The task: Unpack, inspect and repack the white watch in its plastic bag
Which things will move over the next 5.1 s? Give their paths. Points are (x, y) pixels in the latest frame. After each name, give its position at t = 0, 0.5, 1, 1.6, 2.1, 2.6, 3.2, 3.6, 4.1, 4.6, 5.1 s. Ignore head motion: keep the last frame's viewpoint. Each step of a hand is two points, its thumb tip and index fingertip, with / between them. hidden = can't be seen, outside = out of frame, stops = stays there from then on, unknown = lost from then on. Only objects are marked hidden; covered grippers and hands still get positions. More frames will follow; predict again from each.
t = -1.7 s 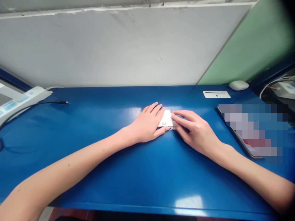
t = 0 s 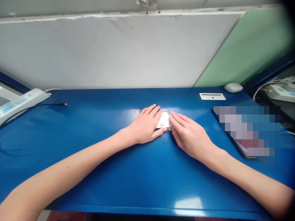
clear plastic bag with white card: (164, 121) (164, 120) (163, 121) (164, 121) (161, 122) (161, 119) (162, 119) (162, 119) (163, 119) (164, 119) (173, 114)
left hand: (166, 129)/(162, 111) (167, 129)/(163, 111) (167, 129)/(163, 111) (167, 129)/(163, 111) (165, 131)/(164, 111) (157, 133)/(153, 111) (156, 130)/(153, 109) (155, 128)/(158, 108) (157, 126)/(159, 111) (157, 125)/(161, 113) (157, 129)/(157, 106)
right hand: (174, 128)/(168, 117) (173, 129)/(167, 118) (170, 131)/(164, 120) (171, 122)/(166, 121) (169, 126)/(165, 113) (172, 127)/(170, 110) (172, 131)/(172, 110) (171, 131)/(172, 109) (176, 124)/(168, 113) (182, 120)/(172, 118) (192, 106)/(187, 108)

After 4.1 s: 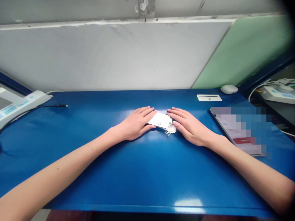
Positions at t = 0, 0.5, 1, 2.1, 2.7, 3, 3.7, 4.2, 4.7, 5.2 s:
clear plastic bag with white card: (161, 120) (162, 120) (171, 115) (164, 123) (165, 123) (165, 123) (165, 123) (165, 123) (164, 123) (161, 121)
white wristwatch: hidden hidden (176, 112) (165, 119) (165, 119) (165, 120) (165, 119) (165, 119) (165, 120) (163, 117)
left hand: (155, 126)/(158, 112) (155, 125)/(160, 114) (156, 129)/(156, 107) (159, 135)/(159, 113) (159, 134)/(158, 113) (159, 135)/(160, 111) (159, 134)/(160, 111) (159, 134)/(160, 111) (159, 134)/(160, 111) (150, 124)/(158, 112)
right hand: (174, 124)/(166, 114) (179, 121)/(169, 119) (188, 107)/(184, 109) (167, 135)/(166, 110) (169, 134)/(166, 110) (168, 135)/(165, 111) (168, 135)/(165, 110) (168, 135)/(165, 111) (168, 135)/(165, 111) (174, 122)/(169, 115)

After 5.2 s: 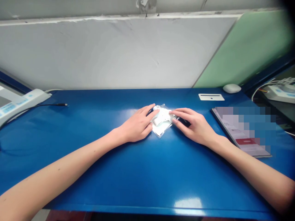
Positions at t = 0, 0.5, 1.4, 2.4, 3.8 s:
left hand: (151, 123)/(159, 111) (158, 130)/(158, 113) (155, 124)/(156, 114) (156, 129)/(159, 109) (157, 129)/(157, 111)
right hand: (175, 121)/(170, 114) (171, 127)/(166, 111) (171, 132)/(167, 111) (176, 120)/(172, 110) (172, 125)/(169, 111)

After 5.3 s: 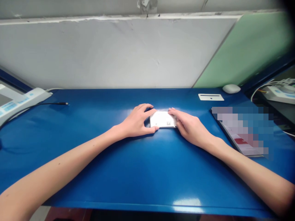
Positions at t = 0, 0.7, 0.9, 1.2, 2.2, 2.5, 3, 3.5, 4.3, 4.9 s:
right hand: (178, 120)/(169, 113) (178, 120)/(169, 112) (178, 120)/(169, 113) (179, 118)/(169, 113) (178, 118)/(173, 114) (176, 119)/(174, 112) (174, 122)/(172, 118) (172, 126)/(169, 121) (177, 123)/(173, 118) (172, 125)/(168, 117)

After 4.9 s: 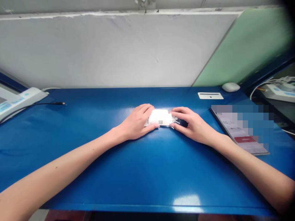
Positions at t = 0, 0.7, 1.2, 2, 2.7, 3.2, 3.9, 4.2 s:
white wristwatch: (174, 119) (177, 121) (175, 120) (177, 118) (177, 116) (178, 108) (175, 107) (173, 115)
left hand: (158, 126)/(157, 112) (159, 127)/(157, 112) (159, 127)/(157, 113) (158, 127)/(155, 113) (158, 127)/(155, 113) (157, 126)/(154, 113) (156, 124)/(155, 100) (162, 127)/(165, 117)
right hand: (172, 125)/(167, 116) (176, 127)/(176, 120) (174, 127)/(170, 118) (175, 123)/(172, 115) (180, 119)/(175, 112) (185, 112)/(180, 105) (186, 111)/(180, 100) (182, 122)/(174, 110)

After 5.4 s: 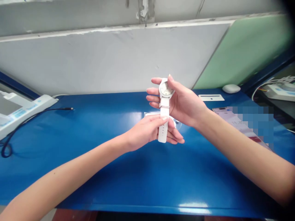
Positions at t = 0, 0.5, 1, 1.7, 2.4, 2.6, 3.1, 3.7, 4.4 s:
white wristwatch: (165, 103) (169, 102) (166, 105) (165, 107) (171, 102) (170, 103) (169, 107) (168, 105) (172, 98)
left hand: (175, 115)/(176, 129) (178, 109)/(187, 117) (174, 111)/(182, 119) (168, 114)/(181, 122) (175, 109)/(180, 113) (174, 113)/(181, 115) (176, 117)/(184, 122) (174, 115)/(183, 119) (160, 100)/(180, 117)
right hand: (166, 76)/(148, 84) (170, 79)/(157, 81) (166, 85)/(153, 95) (165, 86)/(151, 94) (168, 80)/(168, 85) (168, 79)/(161, 88) (163, 92)/(155, 91) (166, 88)/(156, 89) (177, 75)/(165, 79)

